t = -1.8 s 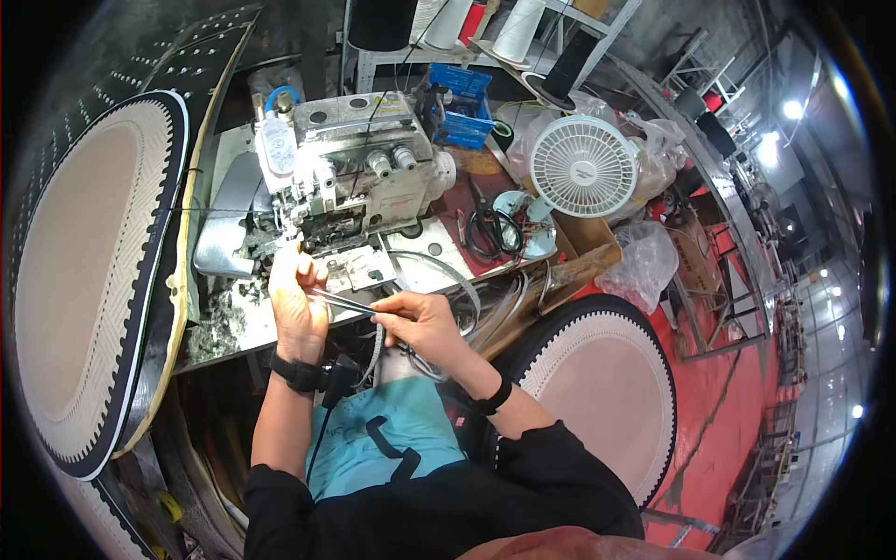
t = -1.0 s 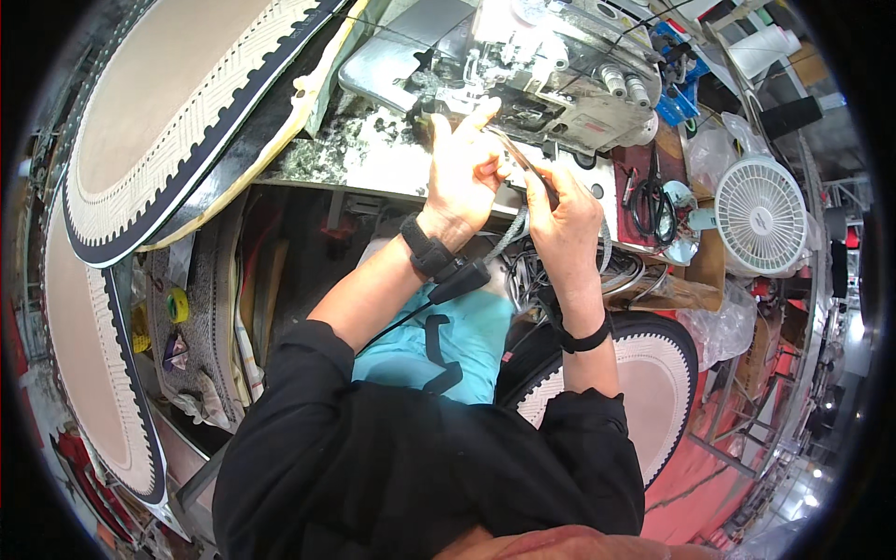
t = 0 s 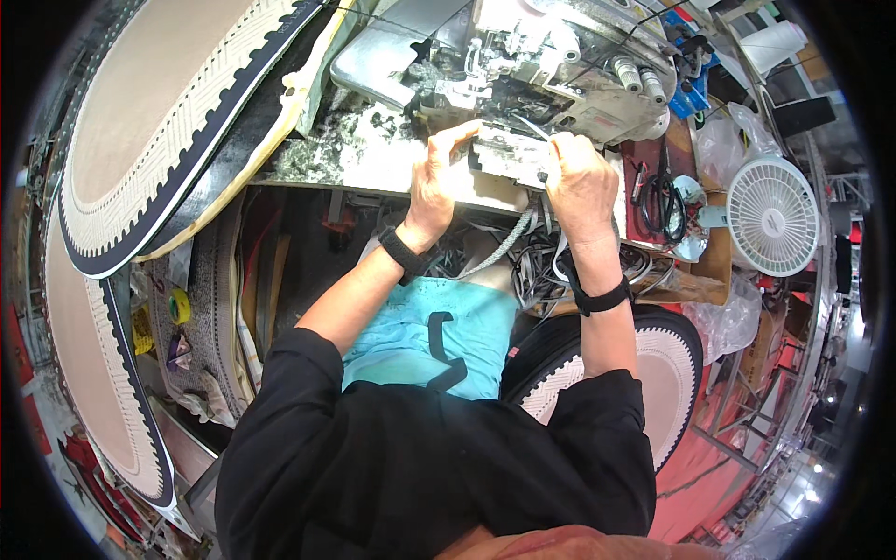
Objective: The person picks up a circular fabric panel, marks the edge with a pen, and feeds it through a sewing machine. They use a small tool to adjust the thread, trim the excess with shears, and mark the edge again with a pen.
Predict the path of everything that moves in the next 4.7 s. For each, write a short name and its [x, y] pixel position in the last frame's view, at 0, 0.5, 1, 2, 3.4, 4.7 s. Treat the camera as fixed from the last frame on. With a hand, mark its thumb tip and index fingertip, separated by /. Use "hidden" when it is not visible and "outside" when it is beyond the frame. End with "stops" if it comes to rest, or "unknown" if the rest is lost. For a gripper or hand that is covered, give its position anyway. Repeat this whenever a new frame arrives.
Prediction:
metal tweezers: [538, 132] [532, 129] [531, 126] [528, 125] [515, 121] hidden
right hand: [554, 149]/[556, 148] [549, 148]/[553, 144] [549, 145]/[553, 144] [546, 140]/[545, 135] [541, 147]/[540, 135] [654, 84]/[655, 99]

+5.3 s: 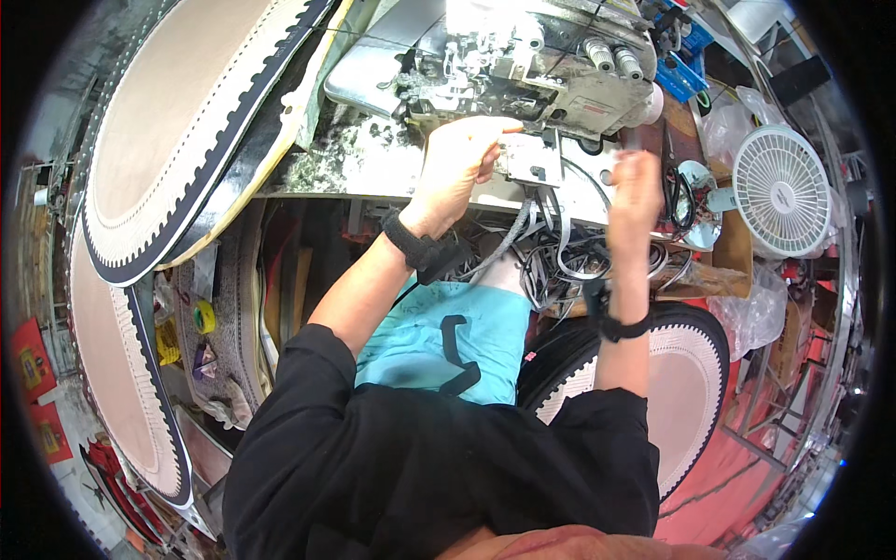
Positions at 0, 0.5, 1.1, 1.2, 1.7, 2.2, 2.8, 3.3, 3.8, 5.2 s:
metal tweezers: hidden [524, 146] [504, 119] [504, 119] [503, 117] [502, 115] [499, 114] [498, 112] hidden [501, 115]
left hand: [503, 131]/[517, 129] [499, 131]/[509, 137] [496, 145]/[492, 114] [495, 143]/[491, 113] [495, 141]/[490, 110] [496, 142]/[488, 111] [491, 144]/[484, 112] [493, 144]/[483, 109] stops
right hand: [629, 160]/[623, 154] [540, 162]/[540, 163] [512, 136]/[505, 145] [512, 135]/[504, 144] [514, 134]/[503, 141] [510, 129]/[500, 138] stops

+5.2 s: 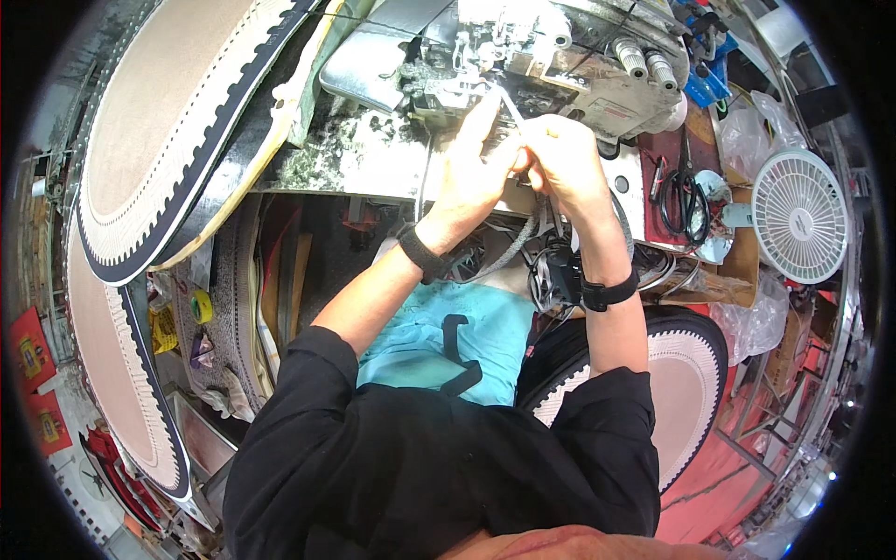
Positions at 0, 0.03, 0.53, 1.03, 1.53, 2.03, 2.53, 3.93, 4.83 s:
metal tweezers: [515, 113] [516, 114] [542, 114] hidden hidden hidden hidden [641, 161] [354, 53]
sewing machine handwheel: [676, 111] [676, 111] [676, 111] [666, 106] [673, 106] [686, 113] [649, 96] stops
left hand: [517, 146]/[493, 101] [517, 145]/[493, 101] [501, 152]/[483, 103] [424, 58]/[431, 47] [405, 84]/[442, 57] [441, 81]/[459, 69] [453, 65]/[460, 58] [436, 66]/[432, 65] [367, 15]/[397, 17]
right hand: [527, 127]/[520, 137] [528, 128]/[521, 138] [550, 135]/[545, 135] [683, 86]/[673, 85] [686, 84]/[666, 79] [678, 74]/[673, 86] [717, 129]/[704, 138] [638, 181]/[629, 181] [365, 81]/[358, 59]

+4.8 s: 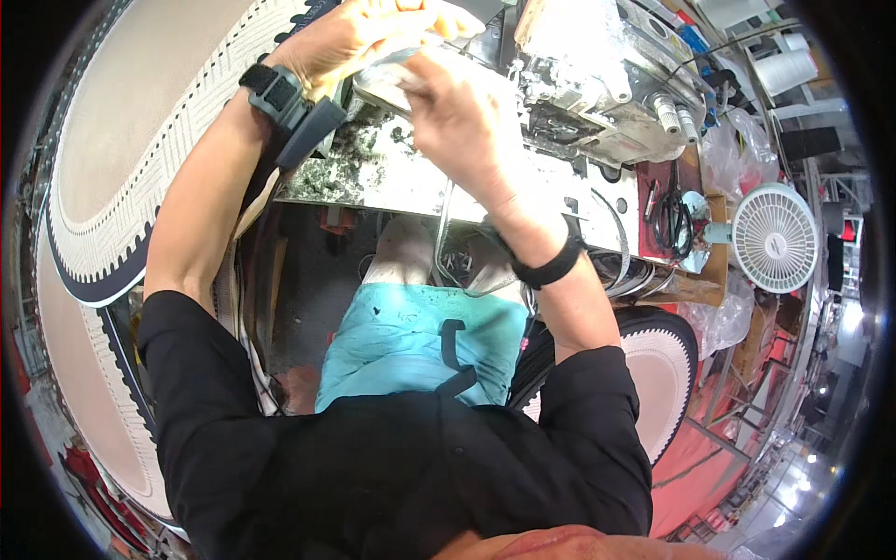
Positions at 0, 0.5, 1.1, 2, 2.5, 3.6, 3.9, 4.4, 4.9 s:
metal tweezers: [406, 59] [597, 171] [485, 110] [583, 120] [556, 103] [546, 98] [547, 95] [544, 97] [536, 92]
left hand: [433, 22]/[457, 29] [468, 91]/[460, 97] [454, 68]/[462, 62] [447, 58]/[454, 53] [452, 67]/[458, 56] [465, 65]/[488, 45] [468, 69]/[489, 44] [474, 66]/[491, 46] [472, 63]/[494, 49]
right hand: [414, 92]/[409, 66] [555, 151]/[540, 159] [500, 140]/[500, 110] [585, 129]/[601, 113] [547, 105]/[558, 100] [533, 96]/[532, 95] [526, 97]/[537, 89] [527, 101]/[535, 93] [517, 86]/[525, 83]

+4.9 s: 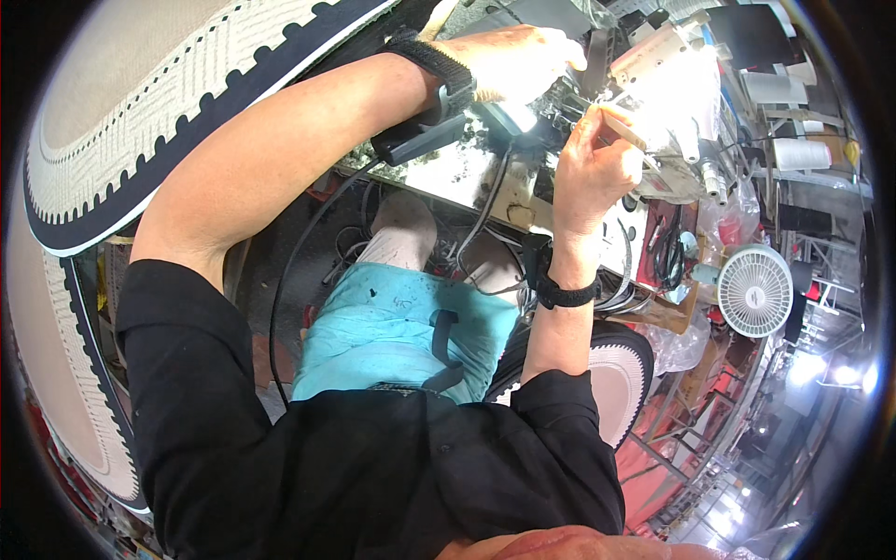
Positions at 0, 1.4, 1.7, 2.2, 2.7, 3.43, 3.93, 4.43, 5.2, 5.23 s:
metal tweezers: [610, 122] [610, 124] [617, 133] [643, 156] [670, 191] [688, 219] [623, 196] [605, 176] [579, 159] [580, 160]
left hand: [558, 73]/[577, 65] [549, 94]/[582, 70] [538, 104]/[581, 71] [567, 111]/[567, 102] [568, 82]/[568, 81] [524, 98]/[564, 100] [515, 96]/[569, 100] [520, 97]/[570, 102] [522, 101]/[561, 104] [524, 100]/[562, 104]
right hand: [595, 110]/[603, 110] [596, 113]/[603, 116] [597, 121]/[604, 121] [642, 155]/[650, 157] [722, 186]/[721, 190] [695, 234]/[688, 225] [602, 249]/[602, 217] [612, 198]/[609, 188] [582, 173]/[570, 181] [584, 175]/[569, 182]

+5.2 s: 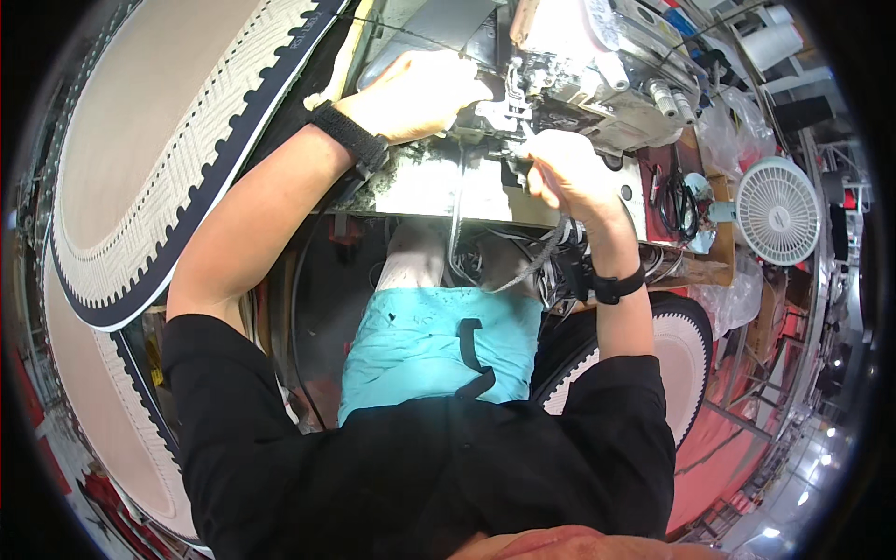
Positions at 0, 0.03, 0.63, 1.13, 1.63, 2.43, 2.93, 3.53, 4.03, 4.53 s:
metal tweezers: [529, 136] [529, 136] [548, 158] [627, 202] [610, 186] [542, 173] [565, 188] [562, 166] stops
left hand: [453, 102]/[493, 90] [454, 101]/[493, 90] [480, 91]/[501, 81] [582, 169]/[599, 161] [549, 130]/[569, 134] [476, 116]/[548, 134] [516, 156]/[538, 128] [525, 152]/[539, 123] [528, 154]/[539, 123] [529, 159]/[539, 124]
right hand: [535, 148]/[530, 161] [536, 149]/[529, 161] [540, 168]/[523, 170] [613, 213]/[602, 210] [606, 215]/[598, 205] [550, 199]/[554, 189] [562, 154]/[550, 165] [557, 139]/[548, 147] stops

